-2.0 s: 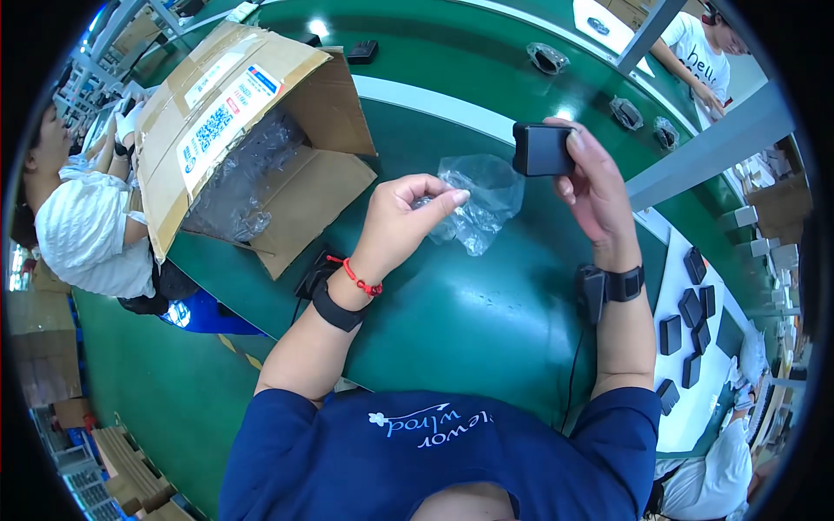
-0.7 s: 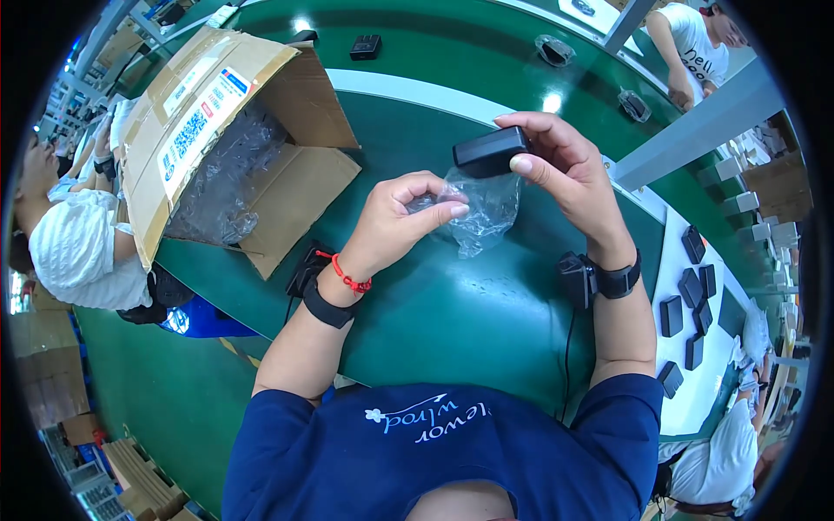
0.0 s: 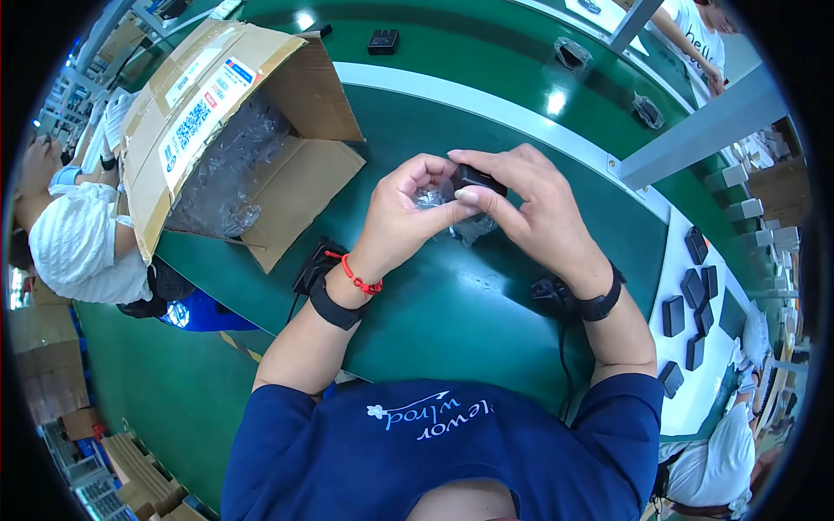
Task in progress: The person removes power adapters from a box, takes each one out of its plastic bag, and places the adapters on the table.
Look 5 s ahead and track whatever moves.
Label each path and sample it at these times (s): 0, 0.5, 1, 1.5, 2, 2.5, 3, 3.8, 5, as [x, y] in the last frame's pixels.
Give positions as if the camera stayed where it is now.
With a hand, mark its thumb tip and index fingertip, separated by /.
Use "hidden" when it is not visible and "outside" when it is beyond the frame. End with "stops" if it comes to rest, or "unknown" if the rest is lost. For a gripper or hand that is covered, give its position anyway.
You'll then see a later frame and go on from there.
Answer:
black power adapter: [477, 181] [501, 195] [485, 176] [527, 55] [539, 31] stops
black power adapter: [383, 42] [383, 42] [383, 42] [383, 42] [409, 37] [507, 81] [599, 72] [482, 138] [506, 26]
black power adapter: [319, 30] [319, 30] [319, 30] [319, 30] [319, 30] [319, 30] [319, 30] [319, 30] [391, 46]
clear plastic bag: [467, 215] [497, 195] [485, 172] [524, 53] [539, 31] stops
clear plastic bag: hidden hidden [380, 133] [380, 133] [380, 133] [338, 56] [504, 120] [480, 161] [506, 26]
clear plastic bag: hidden [430, 202] [446, 200] [434, 195] hidden hidden hidden hidden [464, 178]
left hand: [470, 203]/[461, 175] [462, 194]/[458, 153] [478, 213]/[466, 169] [443, 154]/[418, 127] [400, 102]/[387, 77] [337, 73]/[316, 60] [466, 125]/[473, 117] [464, 149]/[464, 130] [432, 182]/[428, 155]
right hand: [478, 192]/[470, 155] [509, 159]/[489, 137] [507, 147]/[485, 119] [530, 50]/[523, 43] [407, 73]/[405, 53] [480, 92]/[477, 72] [549, 81]/[540, 44] [473, 130]/[458, 87] [397, 54]/[392, 29]

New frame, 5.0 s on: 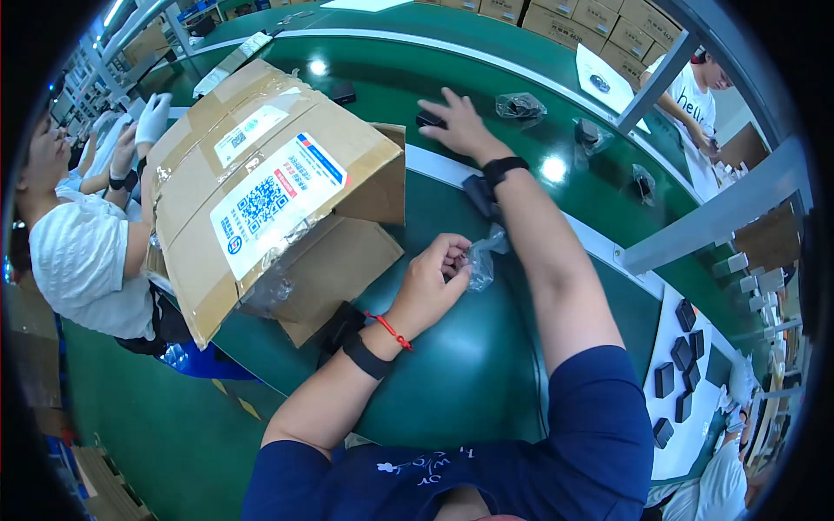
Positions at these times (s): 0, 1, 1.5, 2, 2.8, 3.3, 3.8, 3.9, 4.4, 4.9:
black power adapter: [430, 120] [547, 237] [513, 251] [474, 299] [517, 119] stops
black power adapter: [343, 92] [343, 92] [343, 92] [343, 92] [343, 92] [397, 103] [512, 205] [523, 228] [518, 234] [488, 227]
clear plastic bag: [482, 258] [490, 261] [473, 288] [466, 296] [517, 119] stops
clear plastic bag: hidden hidden hidden hidden hidden [340, 266] [452, 247] [478, 255] [438, 218] [463, 245]
left hand: [469, 270]/[467, 243] [481, 262]/[490, 250] [491, 275]/[493, 251] [492, 281]/[496, 263] [266, 272]/[299, 235] [358, 270]/[371, 263] [453, 288]/[444, 293] [452, 283]/[443, 286] [455, 251]/[453, 244] [446, 252]/[449, 213]
right hand: [434, 129]/[433, 102] [545, 245]/[542, 209] [512, 266]/[513, 213] [492, 289]/[482, 251] [441, 126]/[434, 108] [392, 132]/[395, 109] [517, 181]/[511, 161] [525, 202]/[515, 179] [514, 200]/[488, 183] [499, 203]/[476, 205]

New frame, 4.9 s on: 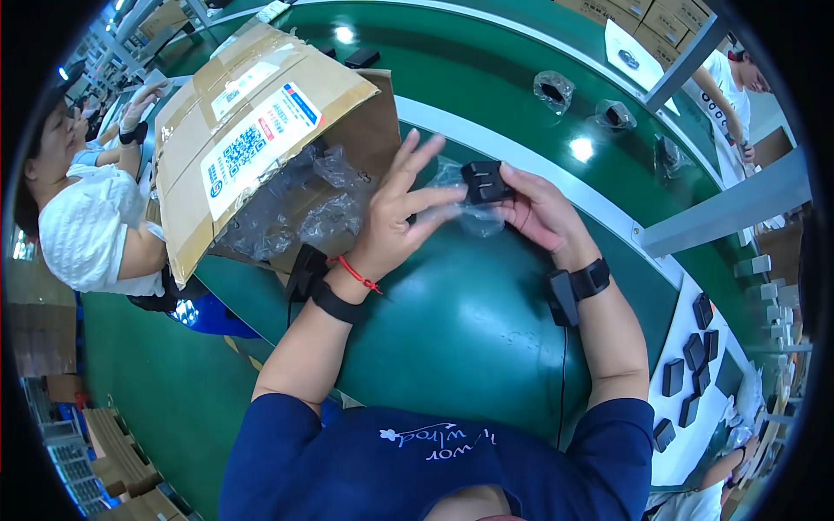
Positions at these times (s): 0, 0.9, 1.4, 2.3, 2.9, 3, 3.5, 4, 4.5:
black power adapter: [486, 181] [481, 201] [473, 213] [504, 48] stops
black power adapter: [362, 59] [362, 59] [362, 59] [435, 57] [432, 82] [432, 91] [425, 159] [410, 191] [427, 185]
clear plastic bag: [465, 202] [457, 229] [471, 197] [504, 48] stops
clear plastic bag: hidden hidden hidden [397, 177] [400, 183] [402, 179] [413, 194] [414, 219] [428, 207]
left hand: [448, 209]/[451, 168] [464, 224]/[469, 210] [418, 198]/[405, 173] [398, 177]/[395, 176] [382, 166]/[386, 158] [388, 165]/[394, 157] [415, 188]/[412, 177] [430, 205]/[426, 174] [437, 212]/[430, 159]
right hand: [509, 164]/[486, 166] [482, 208]/[480, 161] [495, 160]/[483, 151] [413, 90]/[411, 76] [408, 89]/[408, 66] [421, 88]/[421, 66] [481, 156]/[478, 119] [455, 195]/[441, 150] [474, 187]/[453, 138]

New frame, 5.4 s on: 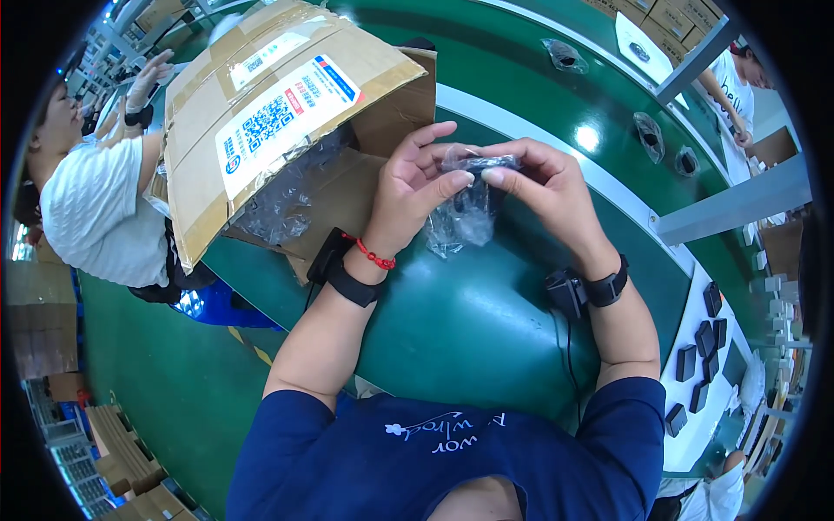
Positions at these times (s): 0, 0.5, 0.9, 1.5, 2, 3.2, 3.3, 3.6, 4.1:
black power adapter: [477, 189] [462, 175] [461, 167] [462, 194] [537, 64] [565, 62] stops
black power adapter: [420, 46] [420, 46] [420, 46] [420, 46] [420, 46] [561, 148] [563, 145] [525, 170] [530, 188]
clear plastic bag: [469, 193] [467, 152] [463, 154] [472, 178] [534, 61] [565, 62] stops
clear plastic bag: [443, 237] [443, 237] [443, 237] [443, 237] [443, 237] [490, 182] [492, 184] [481, 198] [483, 203]
left hand: [464, 178]/[452, 126] [479, 205]/[478, 165] [460, 171]/[466, 143] [441, 151]/[471, 147] [482, 244]/[493, 184] [481, 187]/[485, 172] [484, 193]/[487, 177] [491, 207]/[489, 188] [494, 220]/[498, 176]
right hand: [495, 178]/[484, 150] [514, 141]/[512, 108] [500, 178]/[490, 135] [523, 191]/[507, 146] [545, 57]/[541, 50] [570, 151]/[555, 144] [571, 150]/[556, 142] [535, 178]/[535, 155] [538, 201]/[536, 161]

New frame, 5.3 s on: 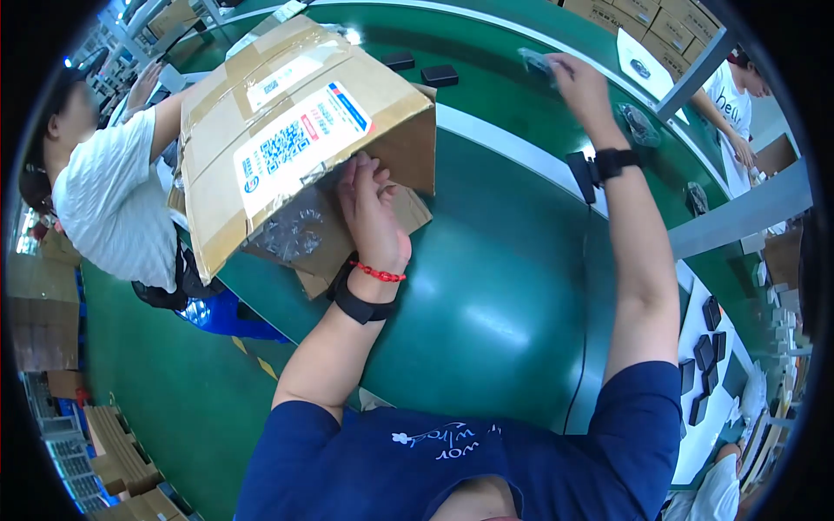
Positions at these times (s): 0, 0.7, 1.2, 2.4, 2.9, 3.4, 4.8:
black power adapter: [540, 64] [633, 130] stops
black power adapter: [439, 76] [469, 95] [581, 198] [585, 207] [596, 183] [558, 210] [548, 77]
clear plastic bag: [536, 61] [633, 130] stops
clear plastic bag: hidden hidden [490, 177] [510, 214] [523, 230] [510, 233] [543, 74]
left hand: [356, 163]/[363, 158] [385, 172]/[393, 168] [493, 217]/[479, 214] [508, 235]/[505, 208] [515, 250]/[513, 224] [508, 230]/[515, 214] [392, 190]/[378, 178]
right hand: [552, 64]/[550, 58] [487, 112]/[475, 82] [570, 209]/[557, 162] [566, 222]/[554, 187] [579, 196]/[585, 157] [546, 224]/[541, 183] [557, 82]/[555, 75]

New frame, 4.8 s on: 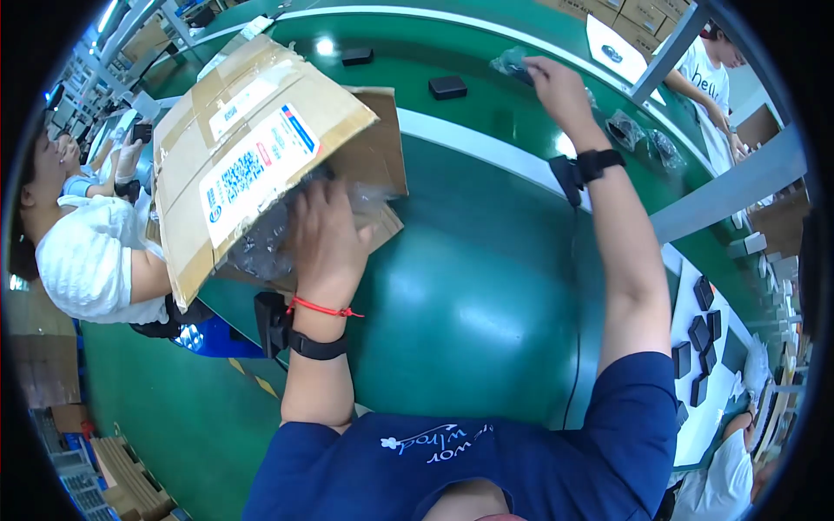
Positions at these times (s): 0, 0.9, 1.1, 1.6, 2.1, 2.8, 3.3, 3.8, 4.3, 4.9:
black power adapter: [519, 68] [547, 85] stops
black power adapter: [447, 87] [532, 152] [513, 182] [497, 189] [495, 203] [463, 244] [506, 50] stops
black power adapter: [357, 56] [357, 56] [357, 56] [357, 56] [357, 56] [357, 56] [357, 56] [398, 66] [467, 124] [614, 247]
clear plastic bag: [513, 64] [547, 85] stops
clear plastic bag: [366, 201] [471, 215] [474, 229] [463, 232] [460, 242] [469, 233] [500, 47] stops
left hand: [365, 205]/[349, 195] [449, 214]/[458, 204] [464, 226]/[466, 215] [459, 227]/[463, 199] [471, 233]/[472, 199] [464, 219]/[463, 220] [363, 162]/[332, 154] [404, 188]/[398, 174] [349, 191]/[370, 167] [462, 228]/[468, 238]
right hand: [529, 71]/[527, 63] [535, 179]/[526, 125] [526, 205]/[522, 145] [515, 211]/[510, 155] [502, 234]/[489, 186] [490, 228]/[477, 211] [504, 60]/[507, 45] [408, 78]/[414, 55] [496, 126]/[495, 105] [613, 168]/[573, 166]

